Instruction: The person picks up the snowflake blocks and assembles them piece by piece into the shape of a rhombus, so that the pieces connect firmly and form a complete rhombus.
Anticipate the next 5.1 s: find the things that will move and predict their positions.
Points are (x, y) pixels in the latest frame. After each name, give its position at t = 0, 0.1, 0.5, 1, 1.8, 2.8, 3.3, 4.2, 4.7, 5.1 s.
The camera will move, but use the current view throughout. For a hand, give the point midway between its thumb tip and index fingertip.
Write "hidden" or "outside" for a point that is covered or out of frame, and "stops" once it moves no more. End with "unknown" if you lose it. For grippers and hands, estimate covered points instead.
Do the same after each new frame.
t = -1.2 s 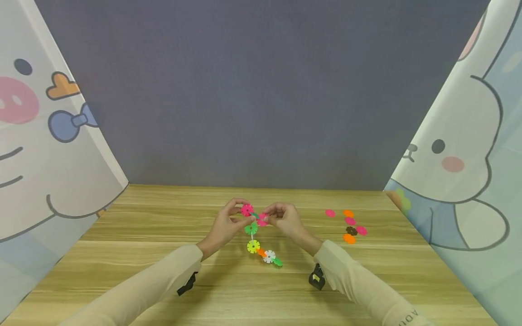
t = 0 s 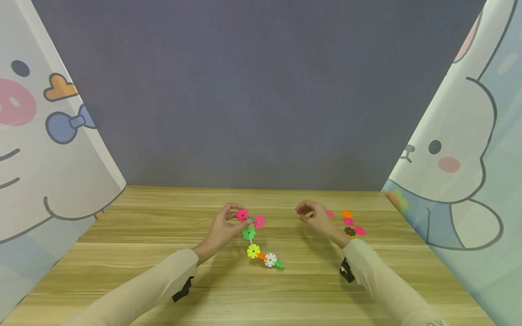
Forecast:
pink snowflake block: (330, 214) (330, 214) (330, 214) (329, 213) (330, 214) (304, 215) (283, 221) (271, 223) stops
left hand: (246, 218) (245, 219) (244, 219) (246, 219) (246, 220) (246, 219) (246, 219) (247, 219) (252, 224) (254, 227)
right hand: (297, 217) (305, 216) (323, 214) (329, 216) (333, 218) (305, 219) (283, 226) (271, 229) stops

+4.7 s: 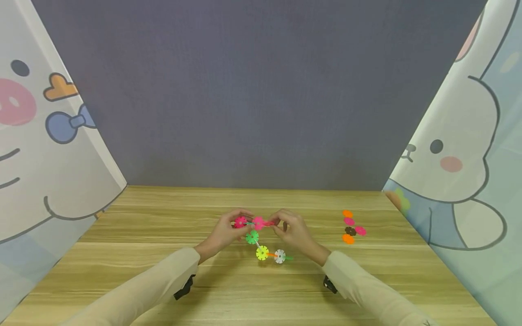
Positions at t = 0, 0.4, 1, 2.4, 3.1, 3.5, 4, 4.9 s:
right hand: (269, 228) (268, 229) (266, 231) (262, 234) (263, 233) (261, 230) (262, 231) (313, 236)

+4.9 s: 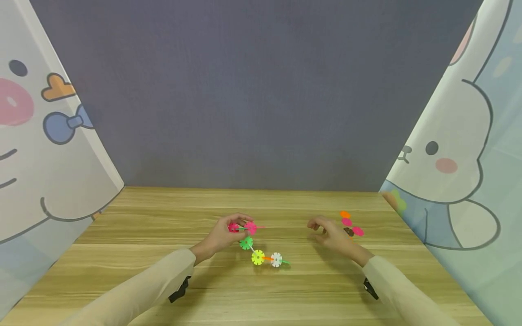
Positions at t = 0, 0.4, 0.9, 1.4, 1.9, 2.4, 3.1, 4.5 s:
orange snowflake block: (346, 239) (346, 239) (346, 239) (346, 239) (348, 238) (332, 230) (289, 229) (270, 224)
right hand: (311, 237) (338, 239) (348, 245) (348, 243) (350, 240) (333, 231) (289, 230) (268, 226)

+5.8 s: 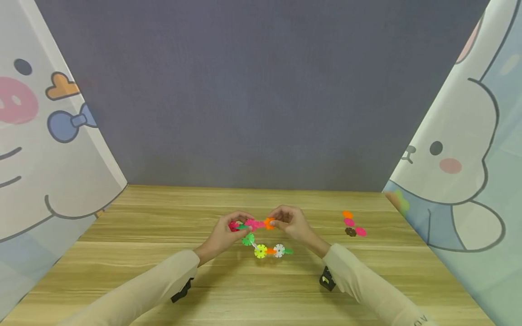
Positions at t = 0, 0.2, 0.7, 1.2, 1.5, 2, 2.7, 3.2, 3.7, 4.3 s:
right hand: (268, 225) (269, 225) (268, 226) (266, 225) (265, 223) (283, 224) (336, 230) (352, 235) stops

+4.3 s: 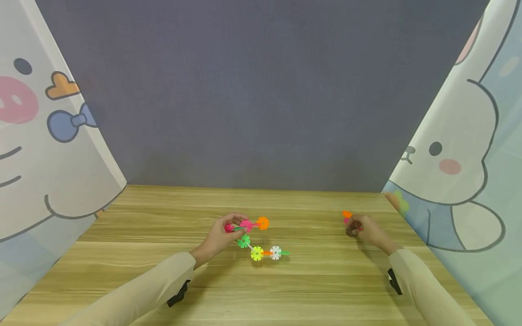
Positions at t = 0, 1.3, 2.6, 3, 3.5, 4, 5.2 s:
multicolored snowflake block chain: (244, 242) (245, 241) (247, 243) (249, 244) (250, 245) (250, 246) (247, 253)
brown snowflake block: (352, 230) (303, 227) (277, 225) (277, 224) (276, 224) (275, 224) (270, 228)
left hand: (244, 229) (245, 229) (249, 229) (251, 231) (253, 234) (255, 229) (258, 232)
right hand: (355, 234) (304, 231) (276, 231) (275, 230) (274, 231) (274, 231) (268, 233)

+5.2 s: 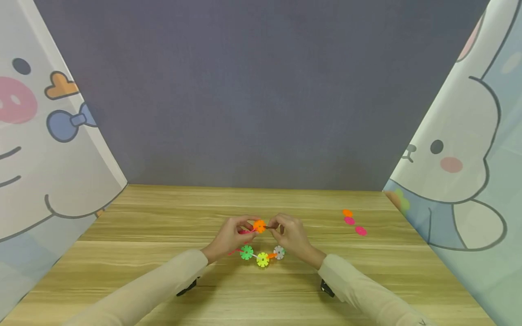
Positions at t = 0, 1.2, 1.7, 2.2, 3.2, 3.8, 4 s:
magenta snowflake block: (361, 231) (361, 231) (361, 231) (361, 231) (361, 230) (357, 231) (350, 228)
right hand: (268, 232) (293, 230) (330, 230) (356, 232) (366, 235) (364, 231) (355, 229)

